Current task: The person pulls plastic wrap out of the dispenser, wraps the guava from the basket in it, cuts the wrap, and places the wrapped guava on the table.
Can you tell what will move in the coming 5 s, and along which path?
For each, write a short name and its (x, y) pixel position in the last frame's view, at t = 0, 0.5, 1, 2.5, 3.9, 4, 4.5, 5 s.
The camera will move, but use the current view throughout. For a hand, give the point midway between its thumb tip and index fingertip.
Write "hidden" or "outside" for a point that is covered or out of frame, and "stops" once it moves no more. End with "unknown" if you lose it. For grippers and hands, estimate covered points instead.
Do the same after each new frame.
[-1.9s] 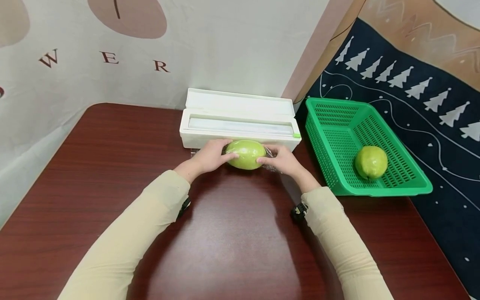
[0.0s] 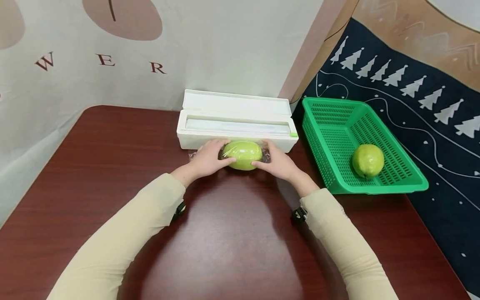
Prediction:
clear plastic wrap sheet: (242, 153) (243, 154) (243, 155) (245, 158) (242, 160) (242, 160) stops
left hand: (226, 149) (227, 151) (221, 146) (225, 153) (221, 154) (220, 153) (214, 151) (206, 152)
right hand: (249, 152) (246, 155) (246, 154) (246, 156) (246, 160) (247, 160) (250, 159) (254, 163)

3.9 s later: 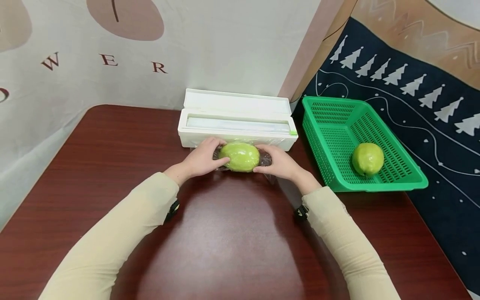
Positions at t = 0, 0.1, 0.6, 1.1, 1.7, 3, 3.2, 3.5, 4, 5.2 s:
clear plastic wrap sheet: (240, 155) (240, 155) (239, 157) (237, 158) (226, 150) stops
left hand: (221, 152) (221, 151) (215, 149) (206, 150) (194, 141) (286, 130) (288, 132) (288, 134) (285, 134) (282, 134)
right hand: (246, 158) (247, 158) (250, 158) (254, 161) (264, 154) (285, 133) stops

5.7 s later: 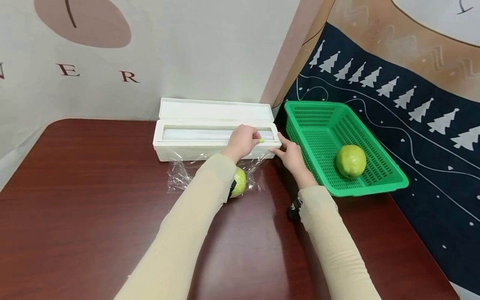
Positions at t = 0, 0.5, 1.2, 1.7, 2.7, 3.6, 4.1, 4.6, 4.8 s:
small green slide cutter: (262, 141) (256, 141) (232, 141) (224, 142) (199, 141) (184, 140) (168, 140) stops
left hand: (254, 140) (247, 140) (223, 141) (216, 141) (189, 141) (173, 141) (158, 141) (155, 141) (154, 141)

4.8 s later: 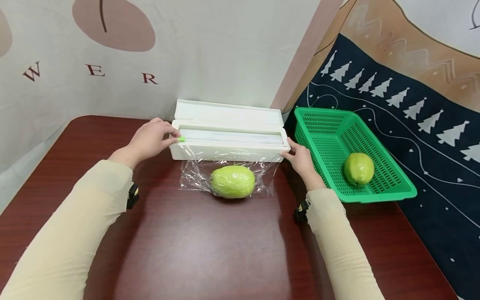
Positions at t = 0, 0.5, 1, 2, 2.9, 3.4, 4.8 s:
left hand: (170, 140) (162, 140) (178, 144) (178, 148) (184, 161) (185, 169) (203, 155)
right hand: (278, 144) (278, 144) (278, 147) (274, 157) (261, 170) (260, 174) (257, 157)

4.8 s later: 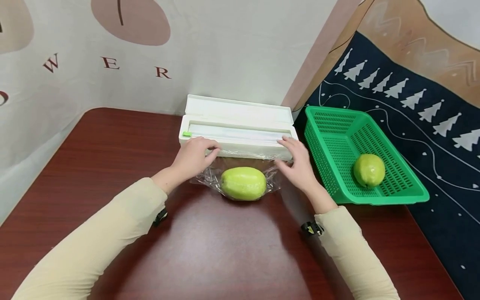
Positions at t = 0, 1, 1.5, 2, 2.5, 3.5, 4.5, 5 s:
green guava: (244, 183) (242, 174) (240, 171) (241, 171) (243, 173) (243, 171) stops
left hand: (214, 151) (225, 159) (221, 167) (223, 170) (238, 171) (239, 170) (237, 162) (238, 161)
right hand: (267, 155) (243, 171) (241, 165) (242, 165) (248, 158) (256, 153) (246, 157) (242, 168)

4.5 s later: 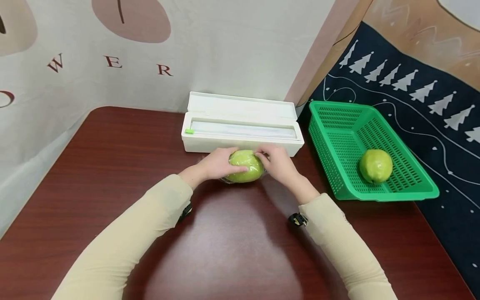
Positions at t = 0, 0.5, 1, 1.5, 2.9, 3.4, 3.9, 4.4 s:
green guava: (245, 166) (245, 165) (244, 163) (245, 165) (247, 172) (245, 170) (249, 175) (249, 176)
clear plastic wrap sheet: (245, 165) (245, 165) (244, 163) (245, 165) (247, 172) (250, 170) (251, 173) (249, 175)
left hand: (239, 159) (240, 158) (237, 161) (233, 165) (235, 171) (234, 170) (238, 174) (238, 173)
right hand: (248, 154) (245, 165) (245, 160) (244, 164) (252, 169) (263, 185) (251, 169) (247, 172)

